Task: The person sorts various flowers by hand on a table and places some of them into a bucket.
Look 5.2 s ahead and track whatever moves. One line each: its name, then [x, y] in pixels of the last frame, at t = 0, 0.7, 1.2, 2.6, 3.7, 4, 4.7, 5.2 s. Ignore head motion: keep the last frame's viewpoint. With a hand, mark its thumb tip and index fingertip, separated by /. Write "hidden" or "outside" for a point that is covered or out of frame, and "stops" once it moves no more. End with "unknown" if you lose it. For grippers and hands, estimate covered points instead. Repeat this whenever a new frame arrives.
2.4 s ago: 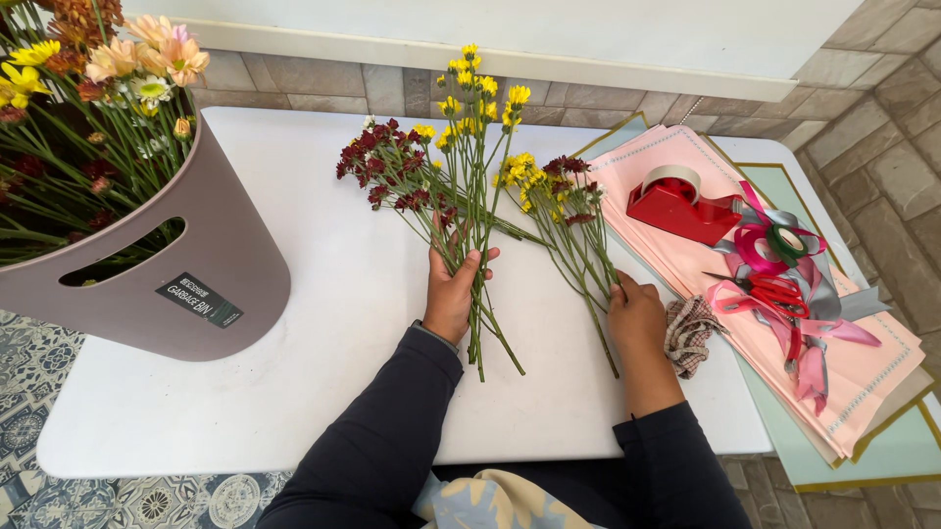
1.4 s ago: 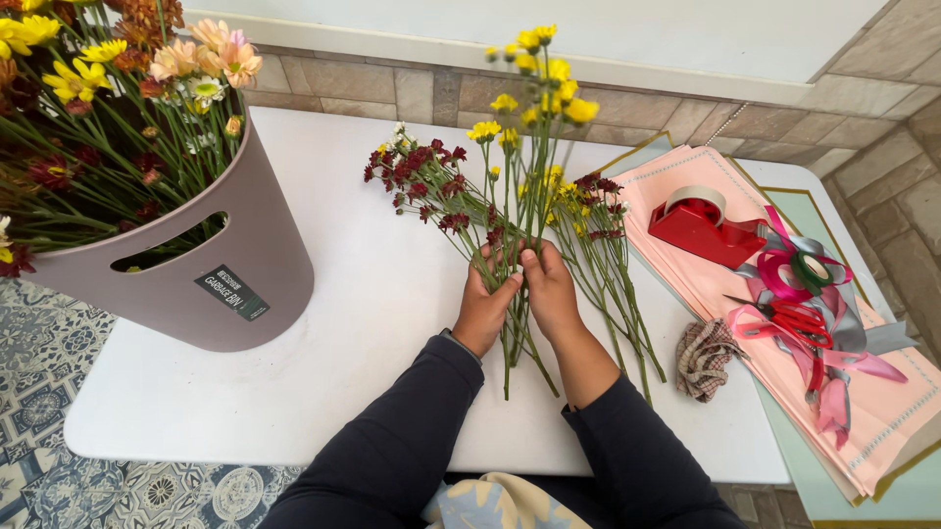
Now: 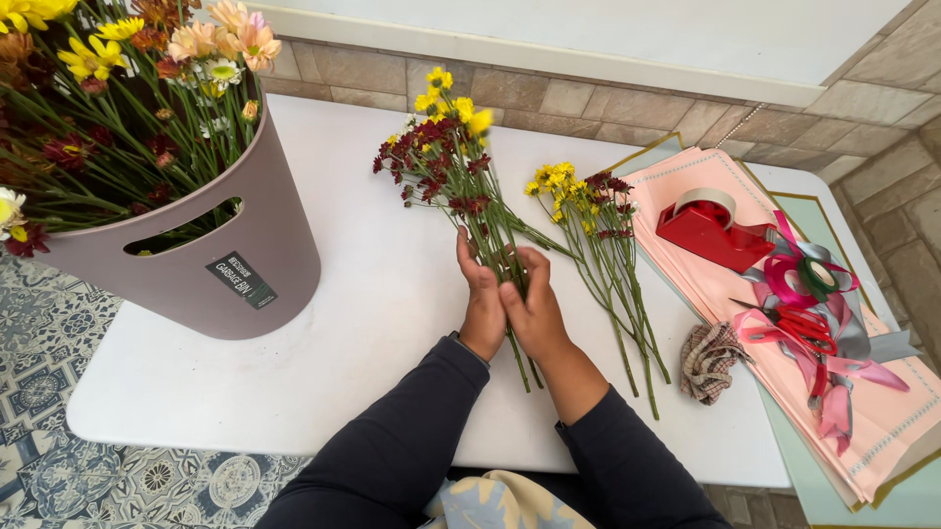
bunch of yellow and maroon flowers: [473, 213] [469, 212] [482, 194] [496, 219] [484, 206] [490, 198] [492, 201] [484, 206]
left hand: [480, 267]/[458, 233] [500, 251]/[494, 246] [504, 250]/[496, 243] [498, 249]/[502, 250] [500, 249]/[495, 243] [505, 256]/[496, 232] [509, 258]/[484, 233] [512, 267]/[492, 236]
right hand: [506, 283]/[520, 248] [499, 294]/[500, 284] [512, 316]/[515, 311] [638, 295]/[637, 299] [569, 297]/[582, 279] [509, 300]/[503, 287] [530, 295]/[529, 273] [535, 293]/[535, 275]

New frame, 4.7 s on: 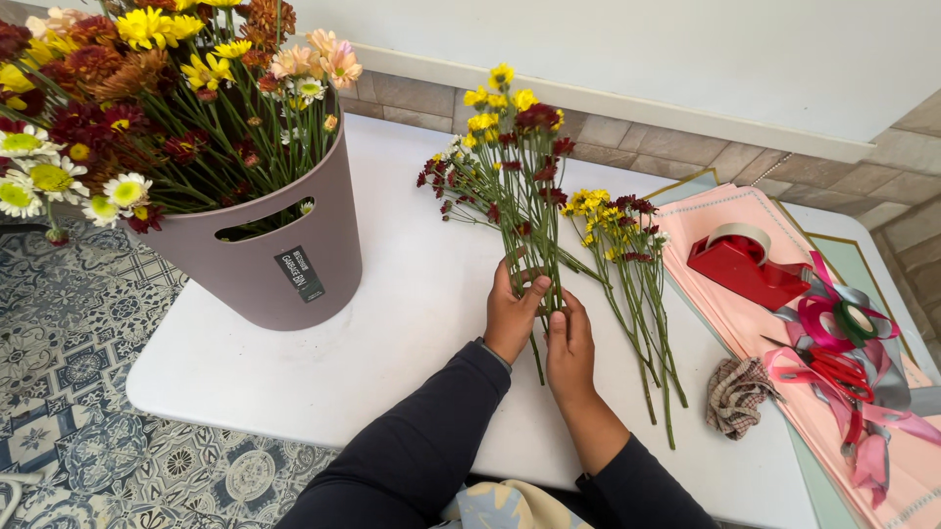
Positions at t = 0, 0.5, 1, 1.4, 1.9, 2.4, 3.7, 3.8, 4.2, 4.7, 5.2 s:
bunch of yellow and maroon flowers: [529, 220] [524, 224] [538, 224] [543, 231] [543, 232] [540, 234] [547, 227] [532, 226] [491, 189] [410, 203] [380, 224]
mauve bucket of flowers: [265, 231] [265, 231] [265, 231] [265, 231] [265, 231] [265, 231] [265, 231] [265, 231] [265, 231] [262, 243] [252, 252]
branched yellow flower stem: hidden [556, 228] [571, 226] [589, 221] [688, 215] [607, 232] hidden hidden hidden hidden hidden
left hand: [542, 276]/[518, 250] [544, 285]/[526, 254] [548, 290]/[536, 259] [554, 285]/[542, 260] [559, 294]/[550, 261] [562, 291]/[547, 262] [538, 283]/[542, 251] [525, 278]/[517, 242] [491, 258]/[493, 245] [418, 281]/[429, 277] [396, 292]/[408, 283]
right hand: [561, 313]/[561, 292] [565, 312]/[566, 295] [559, 310]/[559, 303] [600, 308]/[584, 302] [687, 301]/[674, 290] [601, 314]/[586, 304] [557, 314]/[544, 301] [542, 308]/[531, 291] [387, 281]/[384, 256] [267, 228]/[282, 204] [223, 247]/[252, 238]

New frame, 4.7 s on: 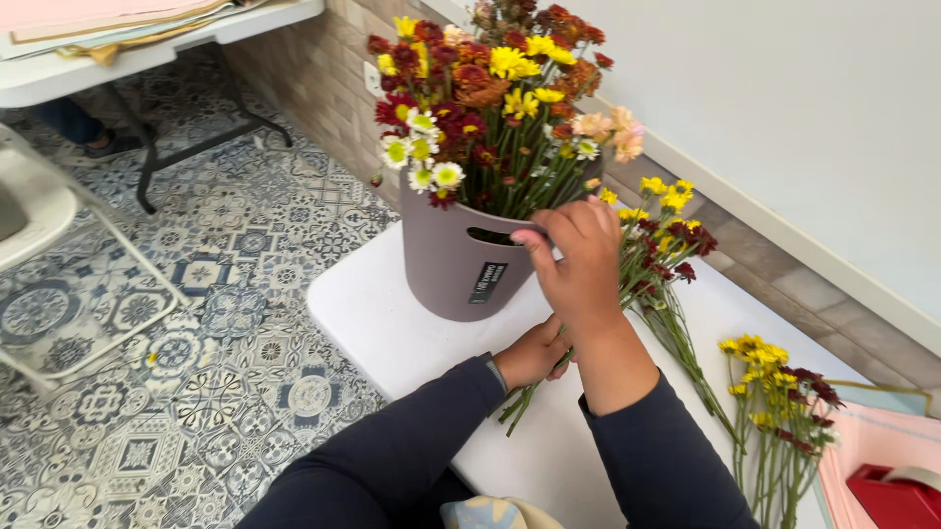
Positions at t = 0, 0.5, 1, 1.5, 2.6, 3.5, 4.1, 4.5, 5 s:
bunch of yellow and maroon flowers: [635, 272] [608, 277] [585, 295] [657, 287] [598, 364] stops
mauve bucket of flowers: [478, 235] [468, 238] [481, 244] [481, 244] [481, 244] [509, 261] [550, 293] stops
white daisy stem: hidden hidden hidden hidden hidden [610, 219] [610, 219] [610, 219] [577, 216]
left hand: [572, 330]/[581, 332] [551, 329]/[562, 327] [562, 321]/[577, 309] [597, 339]/[604, 323] [608, 360]/[614, 351] [485, 261]/[474, 251] [576, 248]/[584, 185] [496, 182]/[438, 107] [548, 228]/[565, 196]
right hand: [513, 234]/[533, 221] [483, 234]/[504, 237] [664, 204]/[672, 192] [613, 204]/[620, 172] [623, 303]/[620, 290] [543, 266]/[595, 230] [557, 267]/[563, 247] [610, 241]/[634, 192] [555, 228]/[557, 197]

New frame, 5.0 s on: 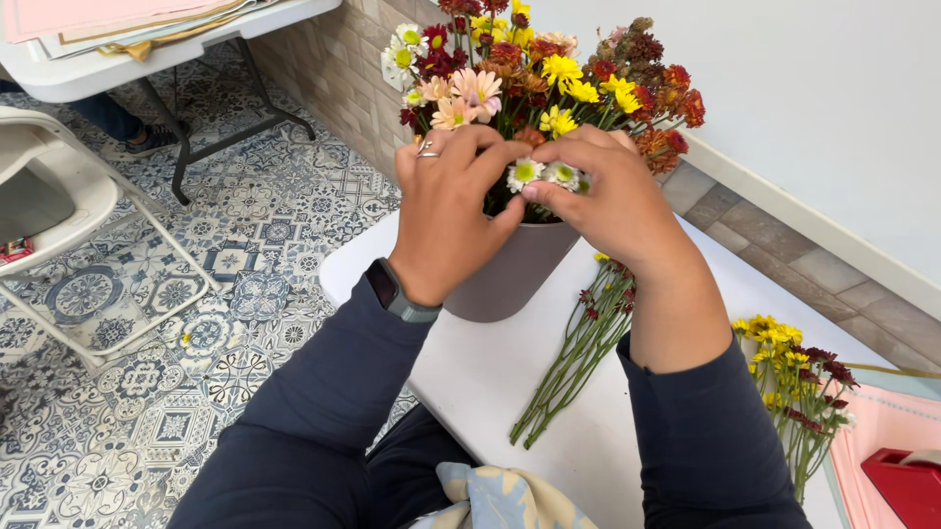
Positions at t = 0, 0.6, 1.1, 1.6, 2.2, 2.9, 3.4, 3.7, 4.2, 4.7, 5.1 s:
white daisy stem: [544, 176] [613, 111] [554, 85] [503, 55] [656, 75] [664, 135] [751, 247] [793, 300] [705, 382] [694, 402] [735, 408]
small yellow flower stem: hidden [606, 126] [587, 117] [544, 63] [679, 63] [740, 189] [771, 254] [787, 287] [702, 360] [686, 390] [709, 389]
left hand: [515, 188]/[527, 154] [575, 208]/[549, 134] [566, 153]/[522, 151] [541, 89]/[519, 72] [539, 122]/[524, 48] [572, 192]/[572, 132] [771, 248]/[805, 169] [767, 364]/[766, 315] [701, 403]/[693, 389] [705, 426]/[697, 406] [724, 463]/[723, 427]
right hand: [527, 191]/[530, 162] [658, 35]/[672, 35] [760, 54]/[741, 10] [529, 156]/[532, 129] [621, 95]/[621, 86] [616, 151]/[616, 147] [849, 185]/[866, 175] [754, 349]/[761, 339] [685, 433]/[700, 426] outside outside/[775, 517]

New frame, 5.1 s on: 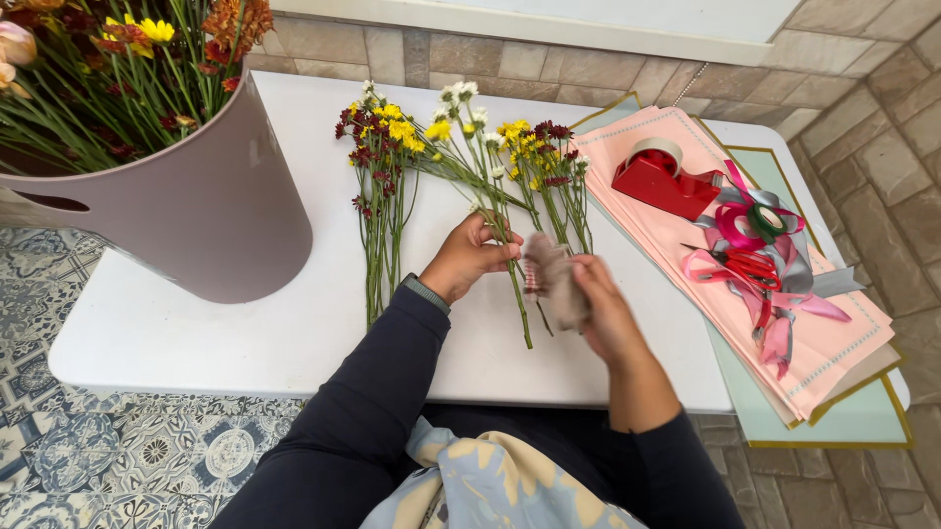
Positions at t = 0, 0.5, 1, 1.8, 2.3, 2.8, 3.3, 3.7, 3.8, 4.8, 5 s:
checkered cloth: [554, 282] [505, 295] [509, 291] [548, 271] [513, 266] [529, 281] [523, 315] [623, 274] [644, 267] [635, 287] [635, 287]
white daisy stem: [497, 206] [493, 191] [486, 198] [442, 185] [445, 185] [436, 183] [445, 182] [443, 191] [462, 189] [488, 211] [480, 199]
small yellow flower stem: [478, 206] [487, 191] [479, 198] [452, 192] [459, 193] [450, 187] [459, 186] [465, 194] [474, 193] [593, 196] [513, 213]
left hand: [517, 250]/[505, 227] [525, 252]/[510, 226] [517, 243]/[502, 223] [490, 223]/[465, 212] [503, 234]/[481, 220] [487, 221]/[467, 210] [486, 218]/[467, 203] [483, 223]/[466, 203] [489, 228]/[473, 206] [506, 246]/[494, 221] [505, 240]/[483, 220]
right hand: [581, 268]/[570, 261] [521, 280]/[516, 280] [526, 280]/[519, 282] [568, 277]/[573, 252] [516, 280]/[522, 255] [526, 287]/[537, 266] [531, 298]/[516, 288] [626, 273]/[637, 268] [640, 276]/[657, 263] [558, 250]/[546, 240] [520, 273]/[512, 268]

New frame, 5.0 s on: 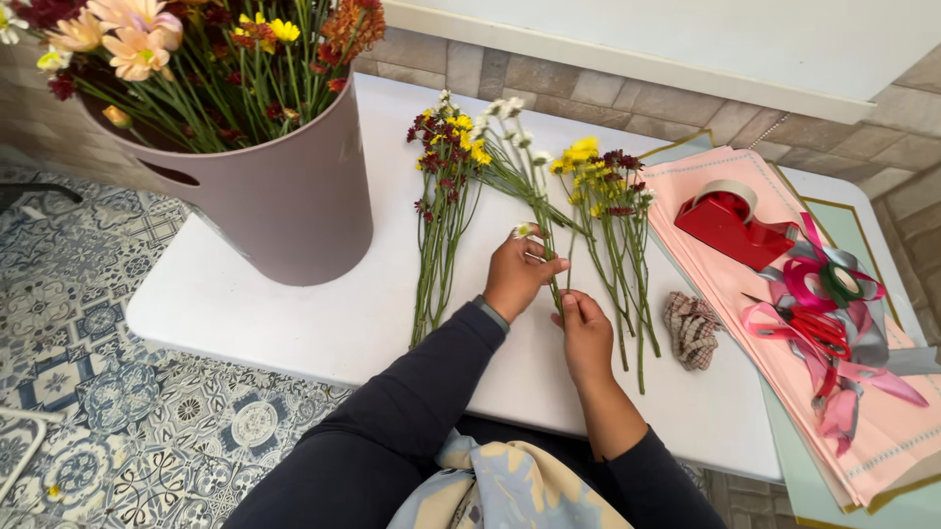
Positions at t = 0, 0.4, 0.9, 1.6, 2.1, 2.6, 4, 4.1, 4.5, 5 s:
bunch of yellow and maroon flowers: [441, 220] [441, 220] [439, 216] [449, 215] [497, 189] [529, 173] [542, 190] [542, 190] [531, 190] [548, 190]
white daisy stem: [541, 217] [559, 210] [481, 215] [465, 206] [513, 168] [537, 160] [580, 170] [585, 179] [559, 171] [588, 186]
small yellow flower stem: [573, 235] [574, 224] [489, 215] [469, 213] [524, 191] [549, 176] [589, 217] [611, 219] [652, 223] [610, 187]
left hand: [561, 261]/[541, 238] [534, 259]/[513, 234] [454, 235]/[411, 238] [470, 237]/[448, 243] [505, 238]/[485, 212] [541, 230]/[516, 199] [558, 248]/[550, 224] [559, 249]/[548, 228] [552, 243]/[538, 223] [569, 261]/[558, 227]
right hand: [572, 296]/[564, 291] [566, 287]/[550, 286] [484, 266]/[468, 268] [470, 271]/[459, 272] [502, 275]/[512, 279] [530, 272]/[513, 260] [574, 266]/[573, 243] [581, 267]/[582, 244] [613, 273]/[611, 248] [578, 237]/[599, 217]

